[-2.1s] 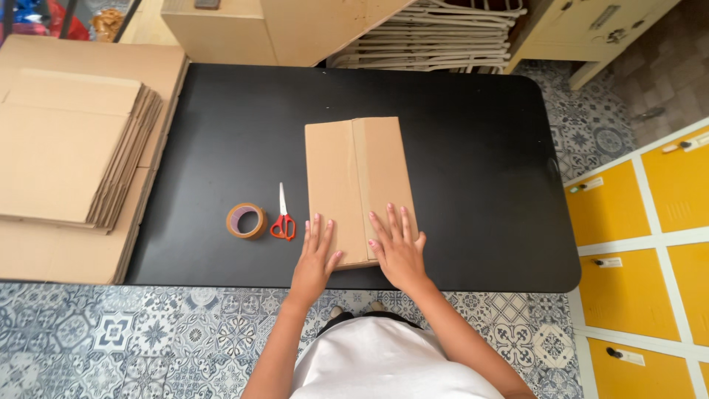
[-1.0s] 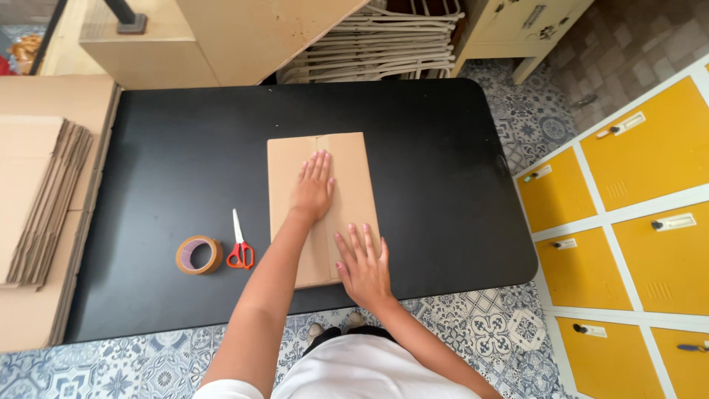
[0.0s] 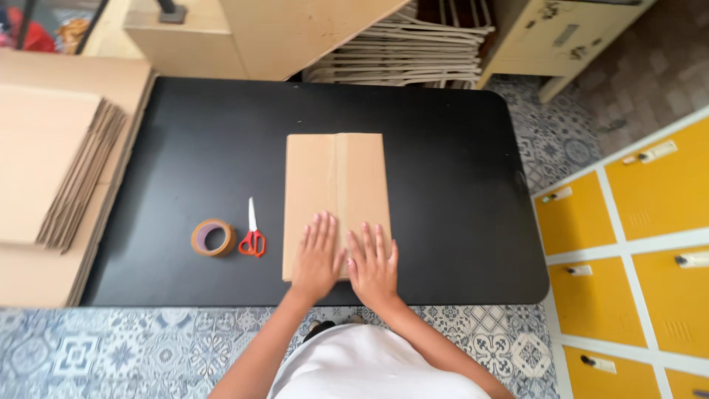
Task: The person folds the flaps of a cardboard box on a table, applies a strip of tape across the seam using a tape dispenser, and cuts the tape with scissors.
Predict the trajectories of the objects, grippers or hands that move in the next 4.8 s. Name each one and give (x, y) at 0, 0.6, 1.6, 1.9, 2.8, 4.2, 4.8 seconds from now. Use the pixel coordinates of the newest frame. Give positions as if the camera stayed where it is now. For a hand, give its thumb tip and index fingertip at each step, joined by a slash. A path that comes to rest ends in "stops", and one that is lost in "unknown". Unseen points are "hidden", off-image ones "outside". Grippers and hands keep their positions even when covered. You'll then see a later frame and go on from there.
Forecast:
roll of brown packing tape: (213, 237) (213, 237) (276, 175) (331, 194) (335, 191) (340, 186) (342, 185)
left hand: (347, 251)/(337, 219) (265, 288)/(276, 284) (283, 192)/(281, 178) (332, 199)/(334, 188) (332, 169)/(335, 168) (336, 121)/(333, 126) (338, 125)/(333, 131)
right hand: (350, 261)/(347, 234) (345, 254)/(348, 236) (318, 221)/(333, 216) (329, 225)/(348, 197) (326, 218)/(341, 222) (334, 197)/(340, 196) (336, 191)/(344, 191)

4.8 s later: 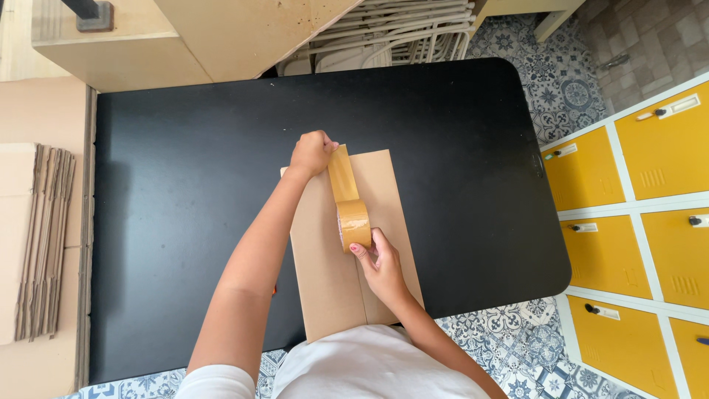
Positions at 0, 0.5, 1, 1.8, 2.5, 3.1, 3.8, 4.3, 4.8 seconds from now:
brown cardboard box: (352, 242) (352, 242) (352, 242) (352, 242) (352, 238) (351, 233) (350, 226) stops
roll of brown packing tape: (354, 225) (353, 224) (354, 225) (354, 227) (350, 231) (368, 287) (381, 355) (384, 359) (381, 366)
left hand: (334, 144)/(330, 151) (335, 146)/(329, 153) (338, 154)/(331, 156) (319, 196)/(312, 167) (363, 341)/(368, 298) (368, 335)/(365, 300) (368, 329)/(366, 292) stops
right hand: (353, 244)/(359, 238) (353, 244)/(360, 240) (353, 243)/(360, 241) (352, 247)/(362, 237) (331, 256)/(357, 239) (352, 299)/(373, 290) (363, 357)/(383, 354) (375, 358)/(385, 357) (371, 362)/(381, 368)

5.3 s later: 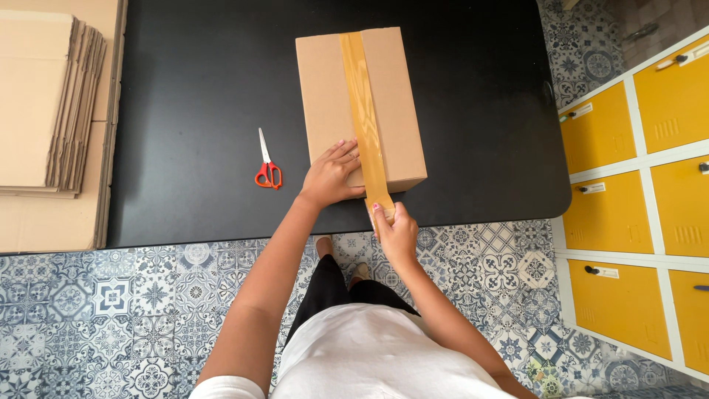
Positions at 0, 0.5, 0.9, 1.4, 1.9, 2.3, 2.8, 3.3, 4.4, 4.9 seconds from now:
roll of brown packing tape: (381, 215) (379, 215) (379, 215) (380, 214) (377, 212) (377, 213) (377, 206) (365, 200) (354, 193) (354, 192)
red-handled scissors: (267, 165) (267, 165) (267, 165) (267, 165) (267, 165) (267, 165) (267, 165) (267, 165) (268, 166) (260, 191)
left hand: (367, 190)/(369, 156) (366, 190)/(369, 155) (367, 189)/(368, 155) (366, 191)/(369, 155) (369, 190)/(353, 159) (368, 185)/(377, 173) (369, 187)/(385, 155) (363, 44)/(364, 17) (272, 175)/(244, 161) (273, 207)/(256, 206)
right hand: (373, 206)/(381, 218) (371, 207)/(378, 219) (371, 208)/(379, 220) (374, 208)/(382, 219) (370, 207)/(377, 218) (370, 206)/(377, 216) (370, 201)/(378, 207) (363, 193)/(364, 201) (369, 184)/(365, 197) (379, 215)/(376, 217)

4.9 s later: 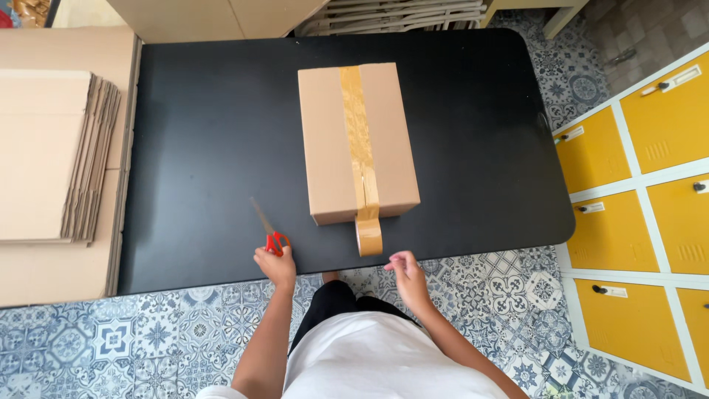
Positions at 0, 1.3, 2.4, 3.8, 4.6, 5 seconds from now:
roll of brown packing tape: (369, 236) (372, 241) (372, 238) (255, 239) (244, 209) (248, 212)
red-handled scissors: (270, 233) (427, 216) (406, 209) (310, 251) (286, 227) (286, 227)
left hand: (286, 251)/(270, 251) (385, 249)/(374, 243) (384, 243)/(377, 238) (272, 250)/(262, 244) (268, 217)/(260, 206) (329, 224)/(328, 228)
right hand: (395, 258)/(391, 259) (443, 253)/(445, 231) (424, 227)/(420, 216) (316, 266)/(326, 255) (325, 250)/(320, 244) (404, 219)/(399, 216)

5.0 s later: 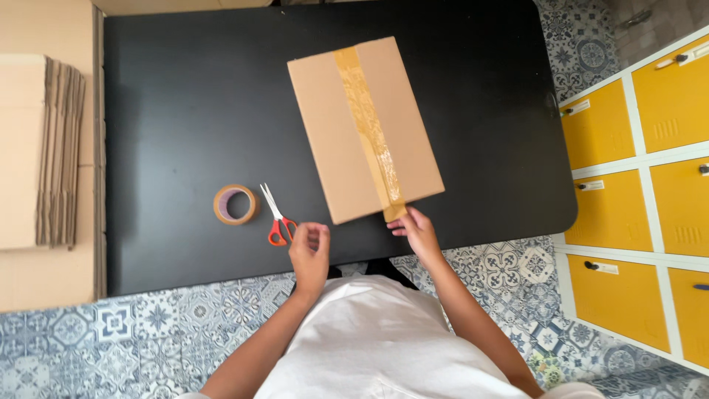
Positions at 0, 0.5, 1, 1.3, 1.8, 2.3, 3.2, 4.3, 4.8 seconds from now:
brown cardboard box: (364, 129) (364, 129) (364, 129) (364, 129) (364, 129) (363, 131) (410, 168) (495, 100) (526, 51)
left hand: (323, 227)/(322, 230) (378, 216)/(370, 214) (377, 217)/(371, 217) (370, 216)/(366, 220) (342, 227)/(334, 235) (387, 217)/(382, 190) (349, 221)/(378, 215) (453, 118)/(433, 99) (504, 44)/(482, 31)
right hand: (402, 214)/(396, 209) (393, 213)/(393, 210) (389, 216)/(389, 214) (383, 214)/(386, 213) (387, 216)/(384, 222) (405, 203)/(401, 188) (467, 186)/(490, 174) (573, 121)/(600, 119) (605, 64)/(632, 58)

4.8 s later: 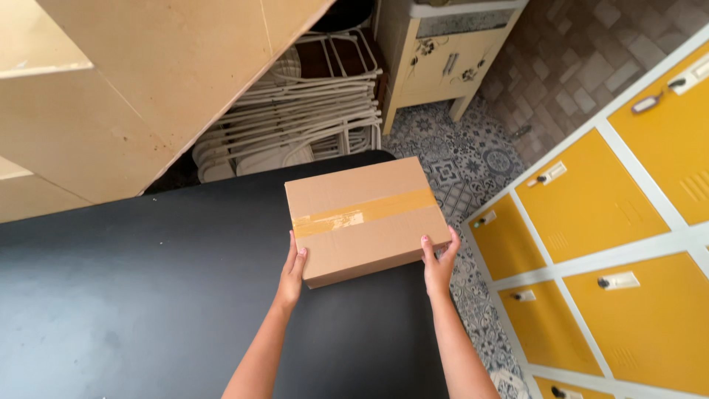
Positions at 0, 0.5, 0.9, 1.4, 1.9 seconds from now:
brown cardboard box: (368, 221) (369, 184) (366, 178) (360, 171) (359, 171)
left hand: (305, 245)/(294, 227) (309, 195)/(300, 185) (305, 194)/(294, 183) (299, 184)/(288, 174) (296, 182)/(289, 174)
right hand: (424, 237)/(450, 227) (422, 196)/(446, 190) (420, 187)/(440, 179) (413, 178)/(433, 171) (411, 176)/(433, 169)

